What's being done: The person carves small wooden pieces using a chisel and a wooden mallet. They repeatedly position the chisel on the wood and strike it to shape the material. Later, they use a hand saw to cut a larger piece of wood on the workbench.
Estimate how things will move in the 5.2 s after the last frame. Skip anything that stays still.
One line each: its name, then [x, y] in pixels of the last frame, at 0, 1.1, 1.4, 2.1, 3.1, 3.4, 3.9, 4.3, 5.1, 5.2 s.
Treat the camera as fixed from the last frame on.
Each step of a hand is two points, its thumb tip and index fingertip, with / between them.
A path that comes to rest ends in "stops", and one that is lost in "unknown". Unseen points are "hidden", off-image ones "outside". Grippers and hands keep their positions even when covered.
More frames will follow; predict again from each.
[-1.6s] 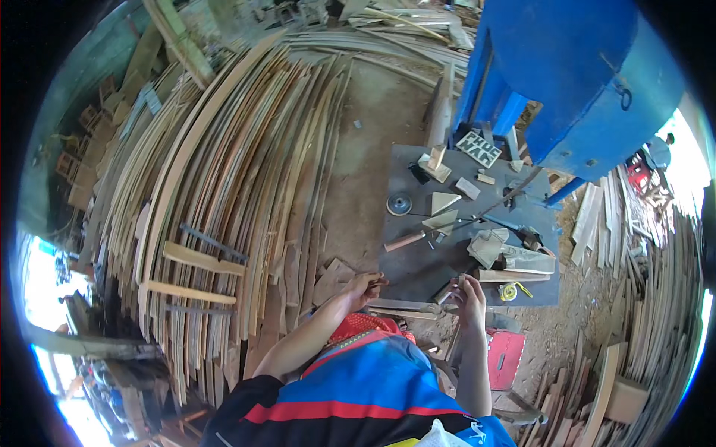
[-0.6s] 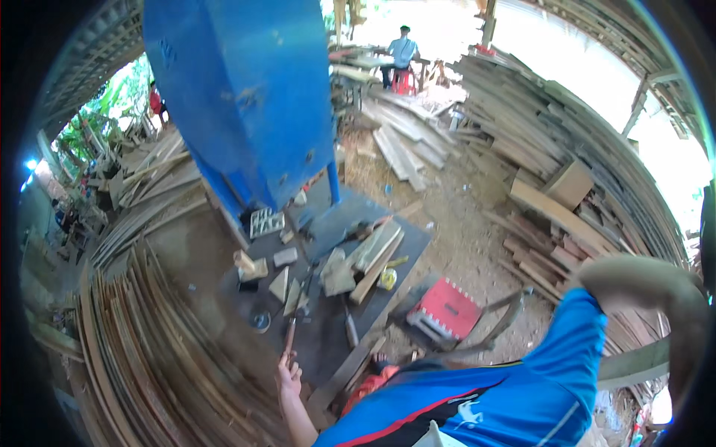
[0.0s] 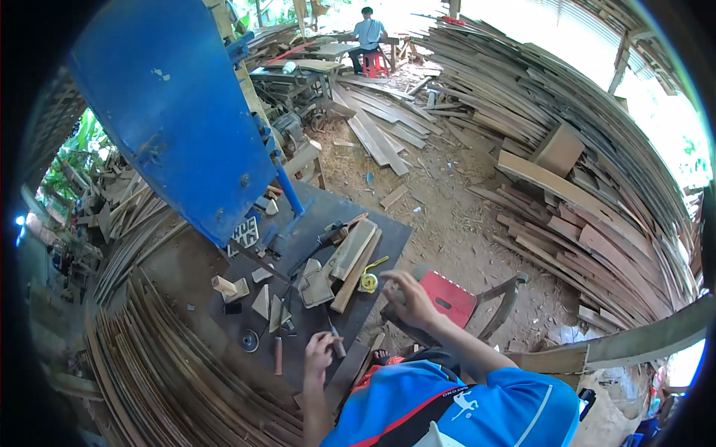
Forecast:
long chisel with reddish handle: [279, 344] [279, 344] [279, 342] [284, 364] hidden hidden [300, 363] stops
wide chisel with dark brown handle: [337, 340] [342, 337] [343, 336] [346, 345] [346, 345] [348, 340] [359, 320] [337, 280] [333, 322] [331, 324]
white cigarette: [337, 340] [296, 386] hidden hidden [300, 359] hidden hidden hidden hidden hidden
left hand: [327, 336]/[330, 334] [300, 377]/[292, 377] [288, 358]/[276, 354] [297, 377]/[292, 381] [312, 359]/[302, 358] [321, 343]/[310, 341] [322, 353]/[315, 351] [318, 350]/[314, 349] [309, 357]/[309, 355] [311, 359]/[310, 358]
right hand: [385, 294]/[383, 275] [309, 340]/[310, 340] [331, 335]/[345, 324] [304, 344]/[302, 335] [330, 335]/[341, 326] [343, 345]/[354, 339] [368, 323]/[371, 313] [345, 281]/[352, 276] [334, 329]/[339, 322] [334, 332]/[338, 322]

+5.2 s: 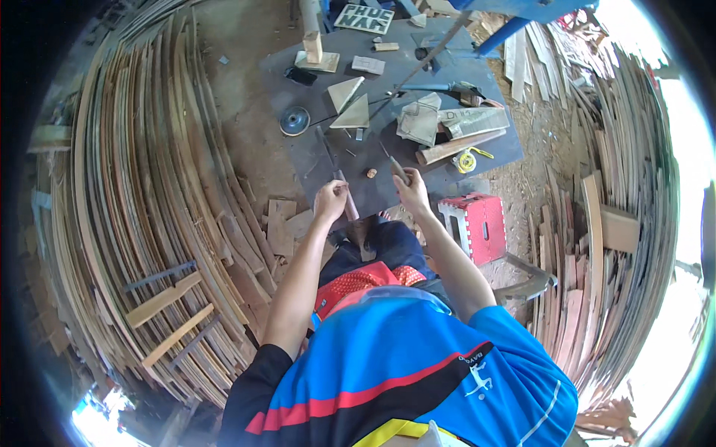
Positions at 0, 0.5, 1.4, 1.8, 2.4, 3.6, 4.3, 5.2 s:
small carved wooden piece: [371, 173] [371, 173] hidden hidden [427, 160] hidden hidden [401, 152]
wide chisel with dark brown handle: [396, 165] [381, 163] [406, 190] [416, 203] stops
flat angular wood block with drawn lines: [420, 120] [420, 120] [420, 120] [420, 120] [420, 120] [420, 120] [388, 125] [346, 185]
left hand: [347, 185]/[344, 183] [341, 195]/[336, 194] [347, 183]/[344, 181] [401, 155]/[395, 152] [417, 162]/[414, 156] [418, 151]/[409, 144] [375, 133]/[361, 130] [332, 192]/[325, 193]
right hand: [394, 176]/[403, 169] [382, 182]/[382, 165] [367, 191]/[369, 184] [410, 151]/[400, 163] [414, 155]/[403, 163] [437, 149]/[428, 149] [420, 145]/[419, 146] [389, 158]/[390, 151]

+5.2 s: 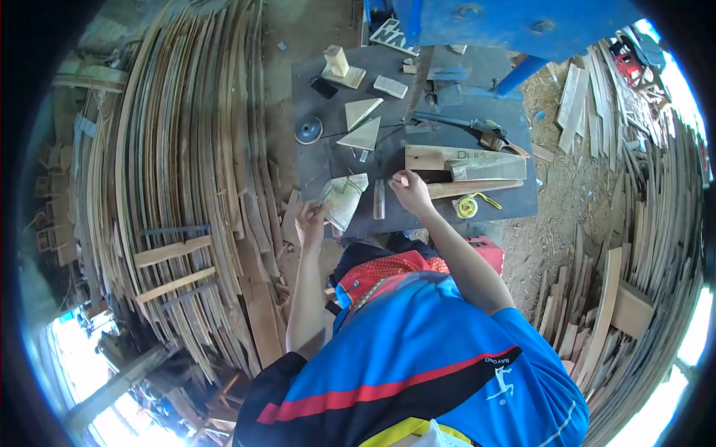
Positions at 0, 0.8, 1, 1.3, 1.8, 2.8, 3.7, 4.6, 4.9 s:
small carved wooden piece: [403, 180] [408, 190] stops
wide chisel with dark brown handle: [379, 193] [414, 190] [431, 192] [427, 190] [406, 179] hidden [376, 175] [363, 183] [362, 183]
flat angular wood block with drawn lines: [342, 199] [357, 195] [378, 196] [379, 194] [379, 194] hidden [374, 207] stops
left hand: [328, 202]/[323, 201] [336, 197]/[336, 197] [357, 191]/[358, 193] [361, 192]/[351, 187] [371, 203]/[361, 195] [385, 217]/[373, 185] [381, 176]/[381, 166] [379, 180]/[376, 178] [379, 178]/[376, 174]
right hand: [391, 183]/[396, 176] [419, 200]/[424, 186] [440, 205]/[443, 189] [438, 200]/[437, 186] [422, 185]/[410, 174] [366, 209]/[364, 199] [379, 183]/[386, 155] [484, 135]/[483, 118] [494, 183]/[502, 153]

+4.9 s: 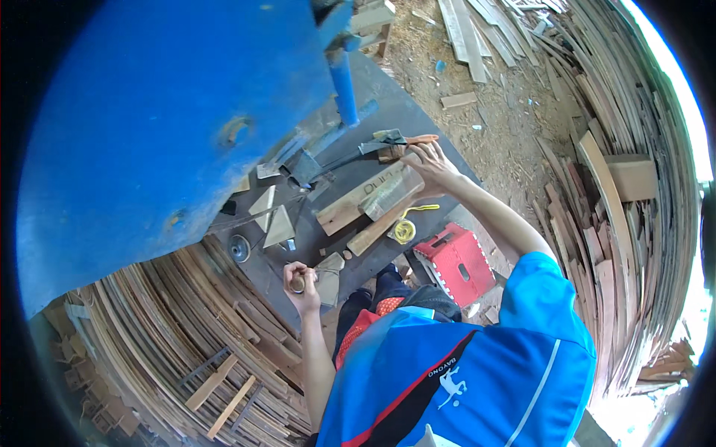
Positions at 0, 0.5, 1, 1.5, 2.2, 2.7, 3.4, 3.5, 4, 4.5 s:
wide chisel with dark brown handle: [298, 283] [294, 284] [295, 274] [314, 260] [326, 251] [322, 259] [315, 257] [316, 255] [317, 253] [309, 268]
long wooden club mallet: [383, 223] [391, 216] [392, 226] [335, 332] [298, 367] [312, 364] [316, 354] [311, 367] [343, 333] [391, 278]
left hand: [308, 269]/[303, 267] [307, 268]/[302, 273] [306, 260]/[303, 267] [327, 250]/[326, 261] [337, 250]/[335, 253] [334, 259]/[334, 263] [329, 252]/[326, 251] [331, 255]/[329, 257] [333, 252]/[331, 255] [325, 258]/[323, 264]
right hand: [416, 189]/[404, 156] [416, 208]/[406, 192] [417, 218]/[411, 200] [417, 320]/[421, 298] [373, 335]/[393, 324] [374, 330]/[389, 318] [353, 326]/[376, 318] [350, 324]/[375, 312] [373, 315]/[394, 304] [409, 285]/[420, 284]

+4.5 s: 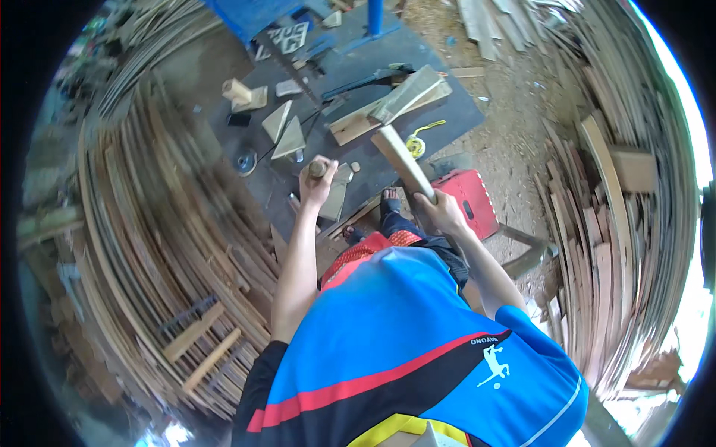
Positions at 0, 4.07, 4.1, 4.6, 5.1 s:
wide chisel with dark brown handle: [318, 169] [304, 155] [304, 155] [321, 154] [318, 154]
long wooden club mallet: [405, 165] [354, 136] [345, 133] [336, 133] [411, 90]
left hand: [336, 160]/[333, 167] [249, 173]/[220, 160] [270, 160]/[246, 144] [335, 152]/[328, 153] [331, 144]/[329, 150]
right hand: [418, 195]/[428, 202] [408, 173]/[415, 159] [404, 172]/[410, 155] [390, 172]/[400, 153] [425, 116]/[441, 117]

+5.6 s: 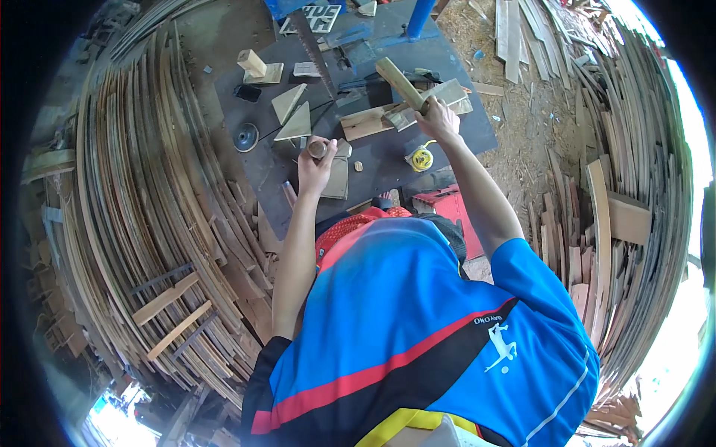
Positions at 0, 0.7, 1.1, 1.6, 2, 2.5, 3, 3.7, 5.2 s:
wide chisel with dark brown handle: [318, 150] [333, 146] [335, 157] [345, 154] [345, 151] [307, 130] [308, 137] [344, 161] [318, 147]
long wooden club mallet: [404, 86] [405, 101] stops
left hand: [334, 142]/[330, 148] [347, 148]/[339, 146] [349, 153]/[336, 154] [341, 158]/[341, 150] [339, 152]/[338, 149] [311, 124]/[305, 121] [310, 145]/[308, 137] [340, 176]/[343, 166] [328, 161]/[330, 156]
right hand: [415, 114]/[431, 107] [357, 167]/[359, 158] [360, 166]/[365, 164] [360, 175]/[367, 181] [334, 182]/[342, 176] [326, 167]/[331, 169] [310, 219]/[315, 222] outside [335, 207]/[345, 208]

